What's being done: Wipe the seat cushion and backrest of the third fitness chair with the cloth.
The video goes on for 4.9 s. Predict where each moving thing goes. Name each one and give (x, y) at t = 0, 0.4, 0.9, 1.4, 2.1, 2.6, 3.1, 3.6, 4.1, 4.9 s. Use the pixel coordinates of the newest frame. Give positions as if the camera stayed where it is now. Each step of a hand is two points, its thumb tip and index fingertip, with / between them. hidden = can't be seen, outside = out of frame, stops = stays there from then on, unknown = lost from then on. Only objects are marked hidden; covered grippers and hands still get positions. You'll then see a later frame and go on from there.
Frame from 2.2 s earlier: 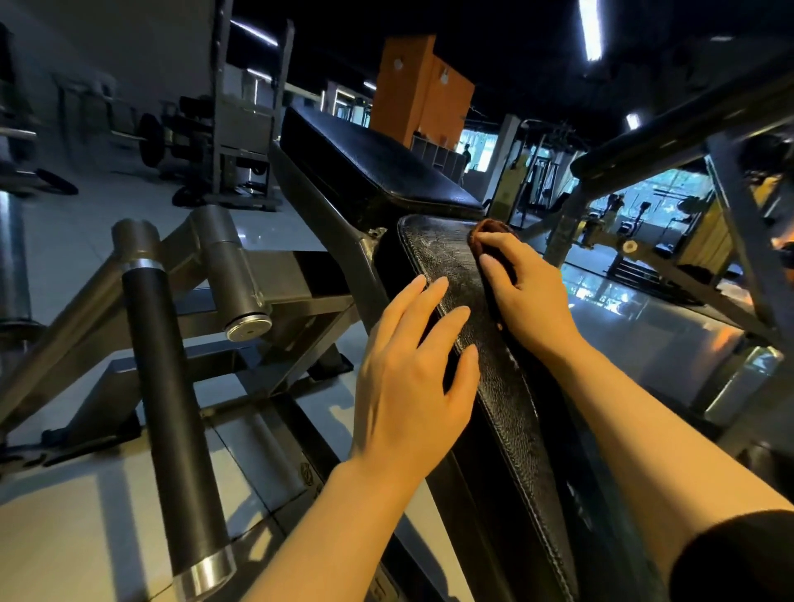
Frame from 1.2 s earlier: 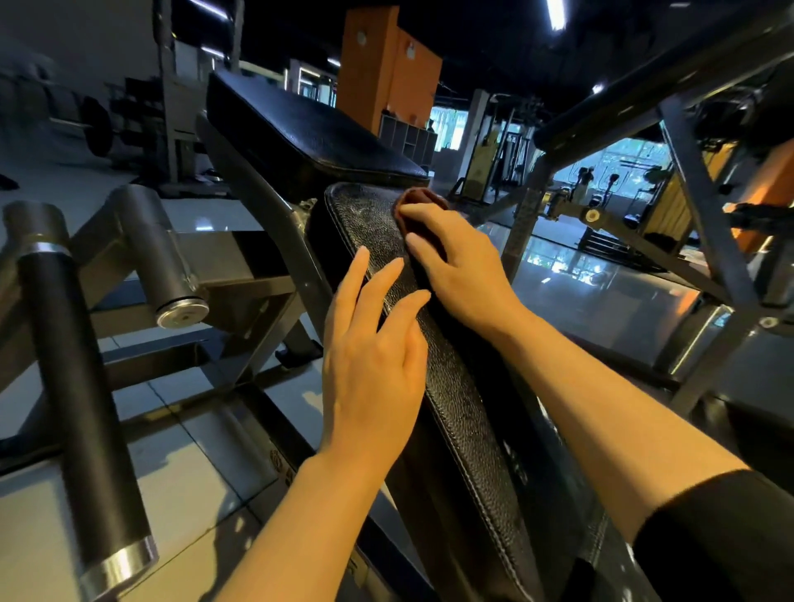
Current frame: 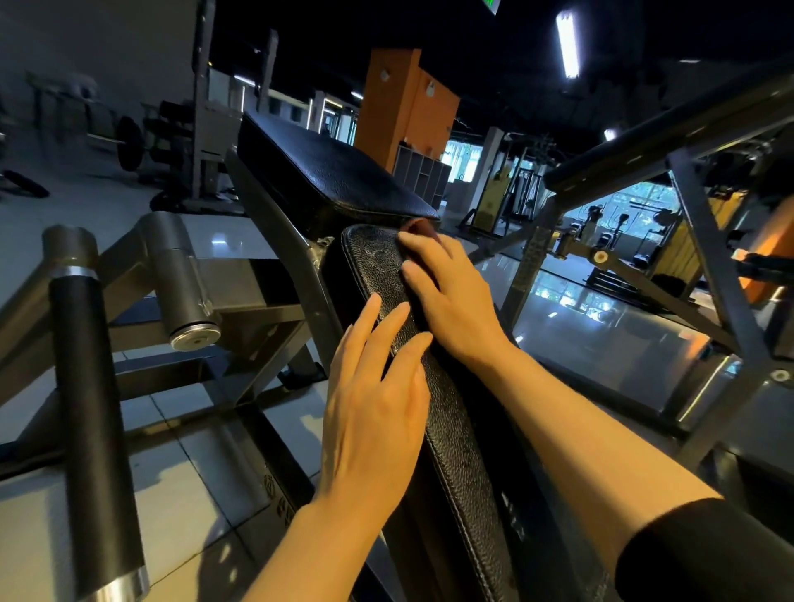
reddish-brown cloth: (419, 230) (406, 246) (426, 298) (493, 355) (497, 446) (549, 446) (570, 439) (526, 379) (519, 352) (461, 254)
left hand: (412, 359)/(417, 329) (420, 368)/(384, 299) (432, 384)/(390, 313) (476, 504)/(445, 416) (530, 598)/(473, 487) outside/(482, 498) outside/(511, 511) (529, 536)/(502, 458) (477, 402)/(456, 360) (434, 357)/(405, 304)
right hand: (409, 258)/(400, 231) (400, 285)/(382, 254) (430, 345)/(403, 309) (490, 397)/(470, 360) (512, 508)/(470, 457) (550, 492)/(526, 447) (566, 474)/(545, 436) (518, 417)/(500, 378) (516, 392)/(492, 356) (454, 283)/(445, 253)

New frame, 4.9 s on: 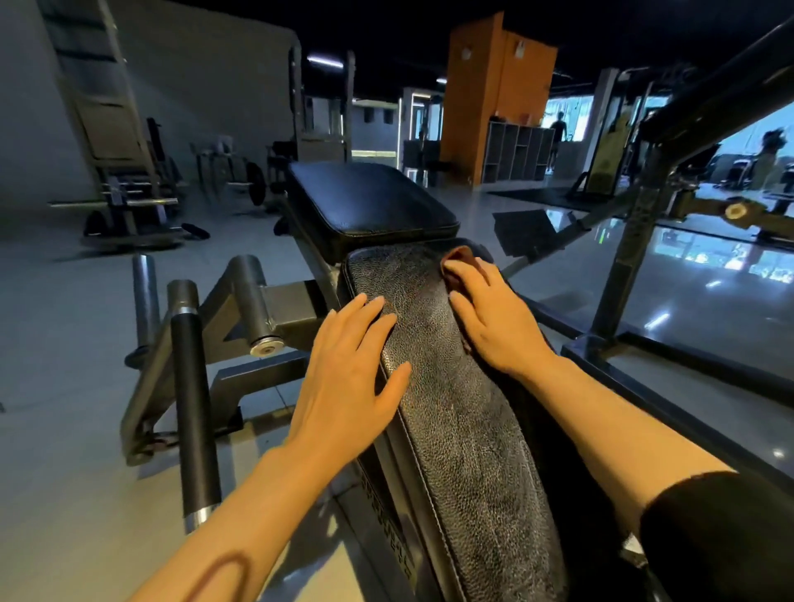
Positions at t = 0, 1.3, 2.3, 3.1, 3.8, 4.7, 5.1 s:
reddish-brown cloth: (458, 259) (368, 266) (444, 349) (481, 440) (545, 492) (481, 510) (495, 484)
left hand: (409, 361)/(393, 315) (400, 370)/(369, 305) (438, 476)/(403, 400) (479, 599)/(450, 501) outside/(473, 577) outside/(429, 535) outside/(442, 530)
right hand: (451, 288)/(445, 259) (360, 299)/(348, 275) (440, 394)/(426, 355) (460, 487)/(449, 436) (529, 529)/(527, 477) (461, 565)/(449, 499) (472, 532)/(464, 475)

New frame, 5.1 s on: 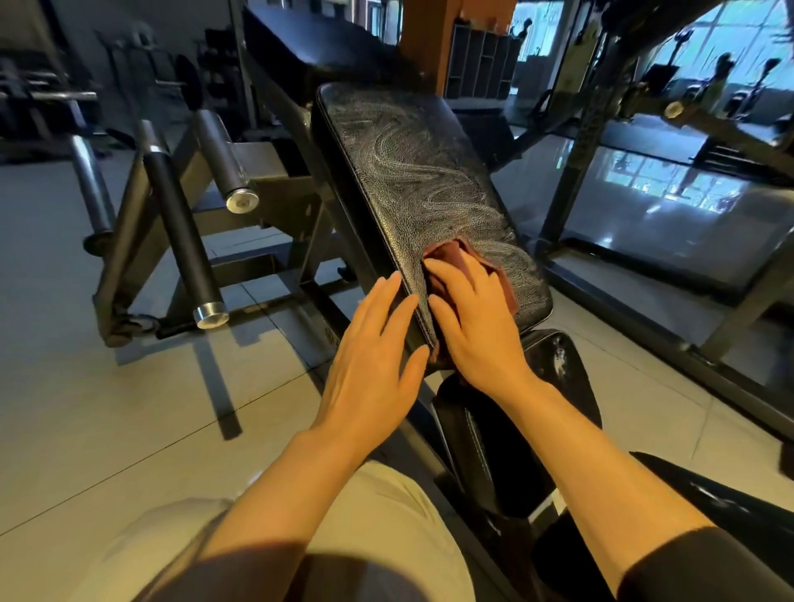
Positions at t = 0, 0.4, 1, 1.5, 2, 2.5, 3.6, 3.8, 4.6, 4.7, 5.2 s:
reddish-brown cloth: (453, 258) (496, 214) (449, 148) (374, 80) (458, 220) (447, 249) (233, 326) (257, 324) (262, 308) (318, 287) (447, 260)
left hand: (424, 348)/(413, 290) (447, 298)/(441, 263) (412, 214)/(408, 191) (370, 174)/(356, 135) (447, 305)/(427, 251) (414, 295)/(401, 261) (208, 291)/(208, 293) (243, 309)/(238, 312) (240, 261)/(224, 242) (283, 250)/(271, 224) (429, 298)/(436, 262)
right hand: (435, 290)/(429, 259) (475, 239)/(472, 220) (428, 173)/(426, 154) (358, 104)/(354, 84) (436, 250)/(429, 224) (435, 288)/(427, 245) (251, 269)/(234, 271) (275, 264)/(252, 258) (256, 273)/(258, 265) (315, 238)/(323, 237) (432, 270)/(446, 257)

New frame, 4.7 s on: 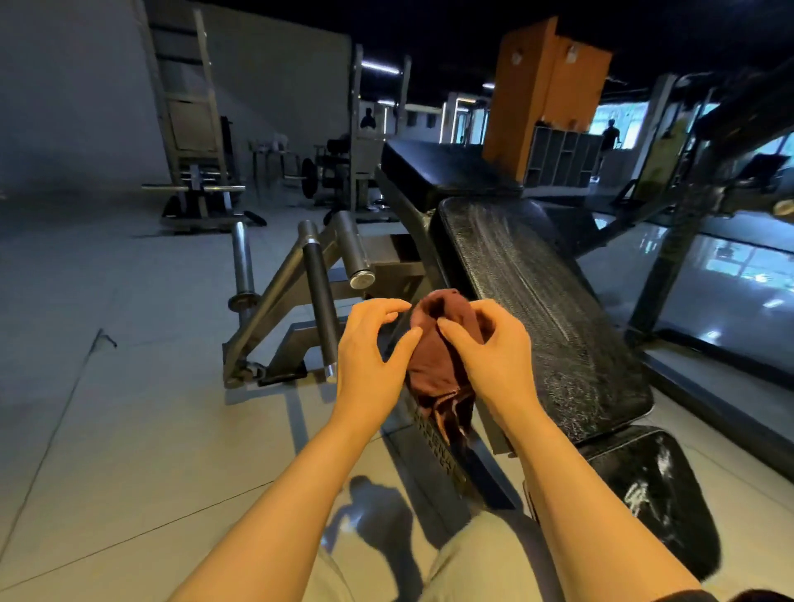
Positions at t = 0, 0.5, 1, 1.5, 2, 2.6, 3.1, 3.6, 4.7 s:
reddish-brown cloth: (440, 360) (551, 348) (581, 326) (612, 338) (619, 357) (604, 344) (562, 310) (492, 236) (467, 201)
left hand: (418, 328)/(413, 308) (532, 380)/(540, 348) (533, 392)/(522, 353) (535, 412)/(526, 363) (532, 420)/(531, 380) (520, 415)/(522, 374) (501, 371)/(498, 325) (479, 293)/(474, 257) (464, 259)/(453, 219)
right hand: (442, 320)/(449, 320) (537, 355)/(549, 345) (576, 341)/(573, 312) (607, 341)/(602, 324) (619, 350)/(618, 339) (599, 339)/(598, 341) (547, 319)/(556, 296) (483, 254)/(492, 226) (461, 214)/(461, 193)

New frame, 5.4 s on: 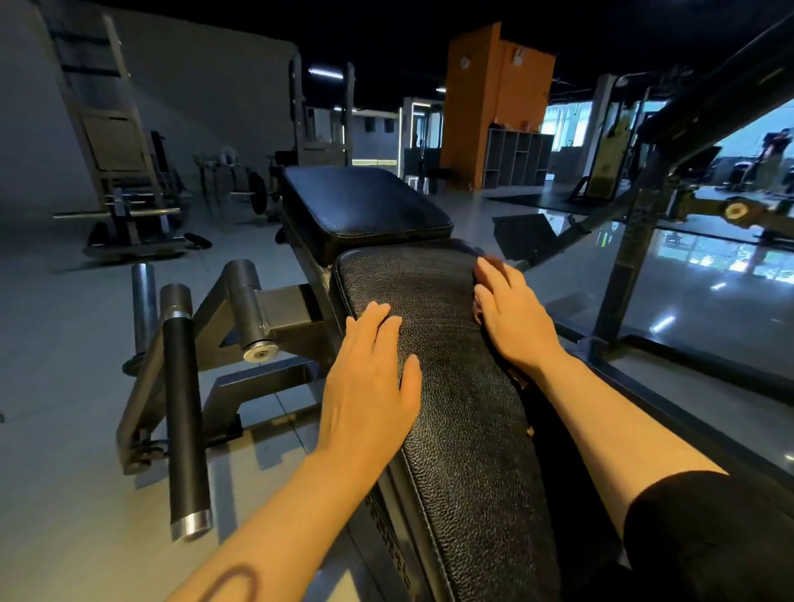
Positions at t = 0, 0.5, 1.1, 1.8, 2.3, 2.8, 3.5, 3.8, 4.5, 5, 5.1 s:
reddish-brown cloth: (486, 273) (416, 269) (427, 251) (414, 246) (438, 262) (495, 321) (445, 424) (540, 431) (590, 468) (477, 494) (466, 493)
left hand: (408, 360)/(397, 322) (413, 353)/(399, 321) (418, 356)/(379, 298) (401, 371)/(365, 312) (399, 396)/(381, 342) (436, 478)/(412, 409) (437, 540)/(415, 449) (457, 567)/(437, 479) outside/(471, 524) (456, 586)/(462, 520) (453, 592)/(457, 530)
right hand: (480, 284)/(483, 259) (413, 299)/(406, 262) (423, 272)/(421, 243) (406, 261)/(402, 239) (430, 281)/(433, 253) (482, 341)/(491, 310) (426, 470)/(431, 408) (520, 451)/(531, 408) (569, 481)/(577, 447) (461, 534)/(466, 470) (458, 544)/(454, 476)

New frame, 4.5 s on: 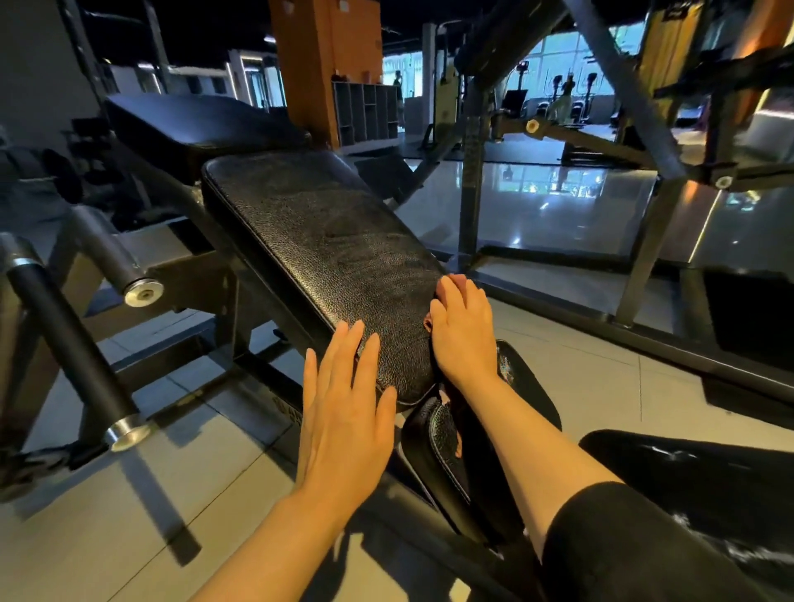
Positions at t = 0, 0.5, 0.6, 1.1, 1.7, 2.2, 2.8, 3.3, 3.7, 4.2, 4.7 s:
reddish-brown cloth: (449, 289) (372, 313) (364, 313) (332, 371) (361, 370) (403, 316) (369, 298) (304, 246) (322, 260) (238, 164) (282, 151)
left hand: (389, 385)/(372, 334) (367, 360)/(365, 331) (365, 357)/(362, 333) (289, 349)/(299, 326) (353, 385)/(334, 316) (350, 316)/(344, 288) (325, 326)/(305, 286) (296, 314)/(280, 270) (292, 295)/(277, 260) (244, 228)/(221, 184) (251, 225)/(234, 191)
right hand: (437, 300)/(440, 282) (367, 343)/(361, 303) (366, 348)/(352, 308) (345, 354)/(338, 274) (361, 316)/(349, 323) (427, 283)/(420, 255) (356, 335)/(353, 295) (295, 295)/(286, 250) (319, 303)/(305, 262) (233, 194)/(227, 169) (278, 175)/(276, 152)

